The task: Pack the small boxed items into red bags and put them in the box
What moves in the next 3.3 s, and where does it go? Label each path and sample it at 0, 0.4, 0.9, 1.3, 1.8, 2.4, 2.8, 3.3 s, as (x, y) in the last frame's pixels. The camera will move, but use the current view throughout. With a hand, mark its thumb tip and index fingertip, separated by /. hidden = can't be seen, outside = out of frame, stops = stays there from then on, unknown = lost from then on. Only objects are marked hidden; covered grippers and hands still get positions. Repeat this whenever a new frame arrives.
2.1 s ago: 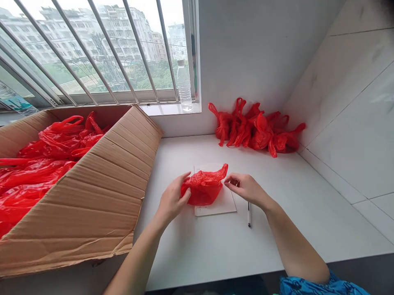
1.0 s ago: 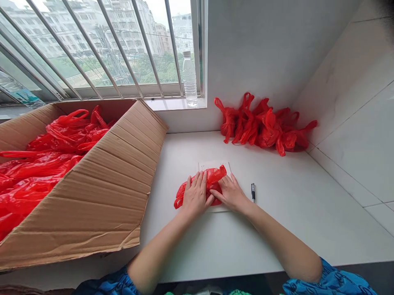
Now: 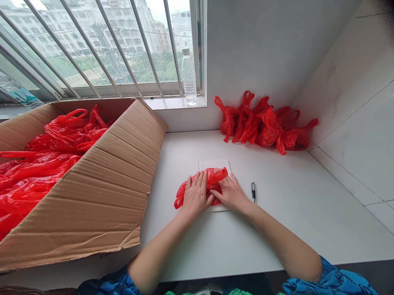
red plastic bag: (207, 187) (218, 198) (217, 190) (215, 192) (213, 194) (220, 190) stops
left hand: (210, 193)/(207, 173) (218, 200)/(219, 184) (210, 190)/(211, 182) (210, 187)/(212, 183) (206, 184)/(209, 185) (212, 185)/(213, 177) (229, 192)/(229, 176) (228, 192)/(226, 176)
right hand: (211, 190)/(211, 181) (223, 192)/(225, 191) (231, 180)/(229, 179) (220, 188)/(219, 183) (220, 186)/(218, 185) (226, 178)/(224, 179) (237, 170)/(235, 173) (230, 180)/(225, 176)

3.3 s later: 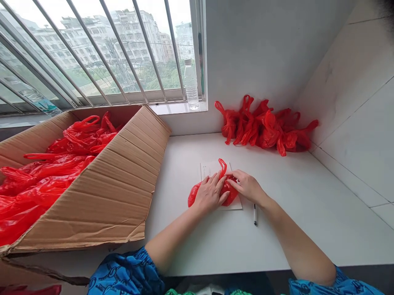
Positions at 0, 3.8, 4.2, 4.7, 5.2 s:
left hand: (228, 191)/(227, 176) outside (195, 207)/(199, 208) (205, 205)/(203, 213) (206, 207)/(204, 214)
right hand: (230, 180)/(225, 176) (207, 207)/(205, 210) (209, 204)/(205, 204) (300, 126)/(297, 127) (309, 127)/(302, 125)

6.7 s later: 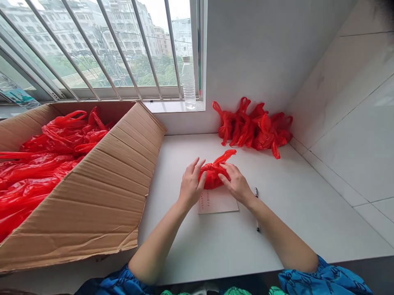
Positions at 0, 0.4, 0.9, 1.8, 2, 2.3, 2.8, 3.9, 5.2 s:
red plastic bag: (212, 175) (211, 174) (209, 180) (208, 189) (208, 191) (213, 192) (213, 191) (221, 193) (222, 192)
left hand: (204, 174)/(205, 163) (209, 183)/(207, 169) (200, 174)/(201, 170) (196, 174)/(199, 173) (197, 173)/(199, 170) (216, 193)/(213, 174) (215, 195)/(212, 176) (206, 182)/(209, 170) (213, 189)/(215, 182)
right hand: (220, 176)/(219, 167) (213, 184)/(213, 169) (226, 177)/(220, 168) (222, 207)/(225, 210) (222, 187)/(226, 192) (214, 185)/(213, 171) (214, 186)/(212, 174) (237, 170)/(231, 171) (236, 180)/(241, 188)

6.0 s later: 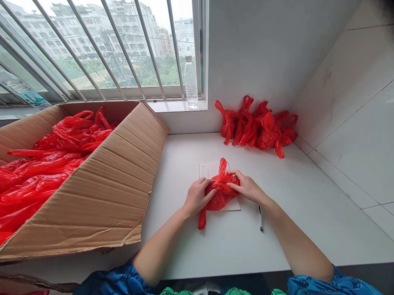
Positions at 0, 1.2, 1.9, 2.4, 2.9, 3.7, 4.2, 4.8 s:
red plastic bag: (220, 190) (156, 246) outside hidden hidden hidden hidden hidden
red plastic bag: (268, 134) (268, 134) (268, 134) (268, 134) (268, 134) (259, 134) (210, 191) (215, 185)
left hand: (214, 189)/(216, 184) (115, 249)/(134, 229) (12, 199)/(10, 194) unknown
right hand: (229, 182)/(228, 175) (231, 193)/(228, 185) (229, 195)/(226, 191) (226, 190)/(223, 189) (232, 176)/(228, 175) (268, 126)/(264, 125) (224, 187)/(222, 192) (218, 192)/(221, 190)

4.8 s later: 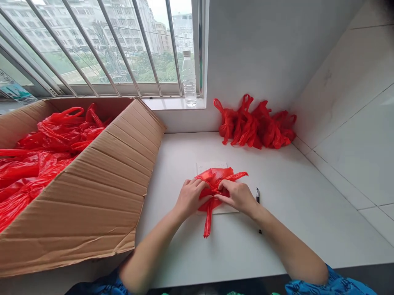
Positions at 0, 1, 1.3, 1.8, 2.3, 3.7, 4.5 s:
red plastic bag: (214, 188) (212, 188) (213, 188) (212, 189) (215, 187) (219, 186) (227, 196)
left hand: (211, 196)/(208, 192) (210, 194)/(206, 196) (213, 195)/(212, 178) (217, 201)/(210, 186) (220, 203)/(219, 185) (215, 188)/(214, 178) (194, 172)/(194, 166)
right hand: (217, 195)/(220, 193) (220, 191)/(228, 196) (223, 187)/(221, 178) (226, 192)/(221, 182) (226, 186)/(224, 175) (230, 185)/(228, 181) (246, 171)/(247, 165)

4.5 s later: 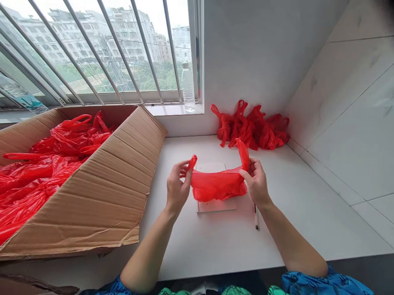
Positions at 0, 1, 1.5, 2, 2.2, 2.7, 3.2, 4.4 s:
red plastic bag: (217, 184) (235, 182) (236, 184) (232, 185) (230, 183) (235, 182) stops
left hand: (192, 171)/(193, 165) (199, 202)/(205, 208) (226, 195)/(218, 203) (213, 199)/(208, 192) (210, 198)/(209, 187) (214, 185)/(212, 187) (216, 189)/(214, 191) (212, 186)/(214, 179)

